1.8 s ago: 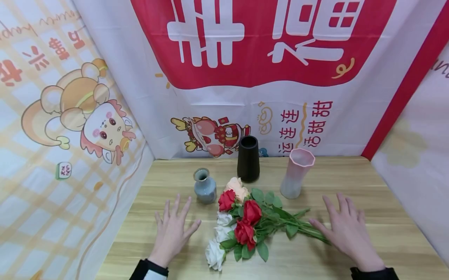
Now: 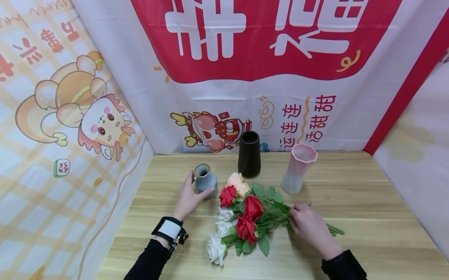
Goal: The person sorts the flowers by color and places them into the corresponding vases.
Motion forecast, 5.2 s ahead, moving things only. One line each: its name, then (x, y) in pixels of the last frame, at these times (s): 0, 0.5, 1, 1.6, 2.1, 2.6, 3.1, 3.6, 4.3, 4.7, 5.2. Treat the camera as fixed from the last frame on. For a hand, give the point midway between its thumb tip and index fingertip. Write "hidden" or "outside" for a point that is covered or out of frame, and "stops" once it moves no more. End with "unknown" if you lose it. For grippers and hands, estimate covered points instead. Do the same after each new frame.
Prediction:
red rose: (267, 210) (267, 210) (266, 209) (267, 208) (270, 200) (271, 190) (277, 180) (285, 171) (288, 161) (287, 154) (289, 149)
right hand: (287, 218) (286, 219) (285, 218) (286, 215) (289, 208) (291, 198) (293, 191) (293, 186) (286, 181) (280, 177) (268, 170)

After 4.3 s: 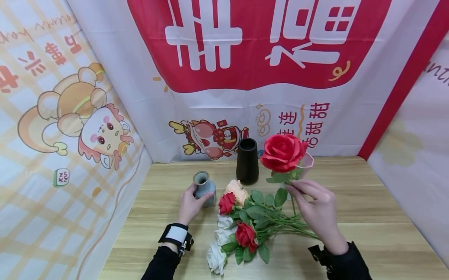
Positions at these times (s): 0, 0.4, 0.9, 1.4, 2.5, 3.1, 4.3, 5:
red rose: (286, 167) (285, 160) (287, 155) (285, 153) (258, 149) (249, 150) (202, 161) (195, 163)
right hand: (284, 187) (279, 183) (266, 176) (261, 167) (238, 155) (226, 158) (199, 171) (198, 173)

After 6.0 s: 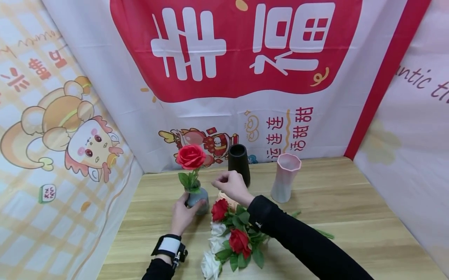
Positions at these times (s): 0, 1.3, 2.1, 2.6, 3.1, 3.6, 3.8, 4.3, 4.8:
red rose: (228, 213) (228, 213) (228, 213) (228, 213) (228, 213) (239, 216) stops
right hand: (210, 184) (253, 206) (266, 220) (266, 226) (266, 225) (263, 230) (264, 231) (266, 230) (262, 232)

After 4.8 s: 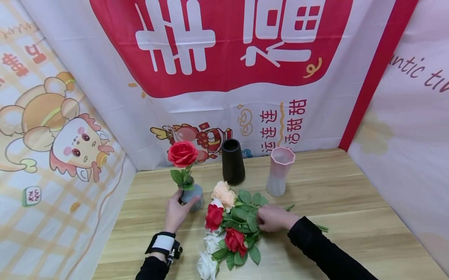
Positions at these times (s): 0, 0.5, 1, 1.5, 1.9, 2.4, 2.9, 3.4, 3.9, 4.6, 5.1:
red rose: (227, 218) (227, 217) (227, 215) (226, 213) (225, 209) (226, 198) (229, 183) (238, 170) (248, 162) (253, 159) (255, 156)
right hand: (257, 226) (255, 226) (256, 224) (255, 218) (253, 213) (252, 205) (252, 196) (256, 192) (259, 188) (258, 187) (253, 185)

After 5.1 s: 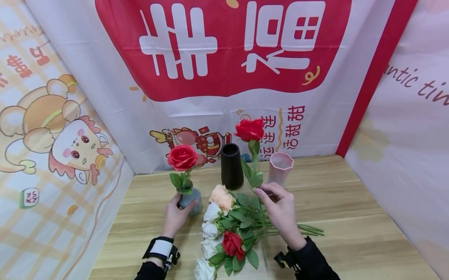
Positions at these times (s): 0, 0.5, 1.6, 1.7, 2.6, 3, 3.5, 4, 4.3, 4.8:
red rose: (255, 160) (262, 158) (272, 148) (269, 145) (245, 141) (240, 147) (209, 154) (201, 156) (195, 151) (192, 152)
right hand: (253, 190) (253, 188) (244, 165) (241, 161) (219, 155) (214, 158) (197, 168) (188, 173) (188, 172) (198, 175)

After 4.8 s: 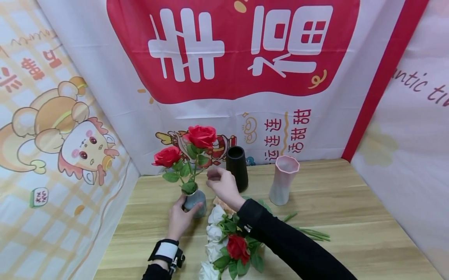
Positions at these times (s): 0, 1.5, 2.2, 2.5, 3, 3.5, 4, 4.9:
red rose: (243, 247) (243, 247) (243, 247) (245, 246) (249, 245) (245, 226) (246, 205) (282, 161)
right hand: (204, 177) (271, 235) (269, 238) (268, 237) (275, 234) (267, 223) (265, 207) (272, 179)

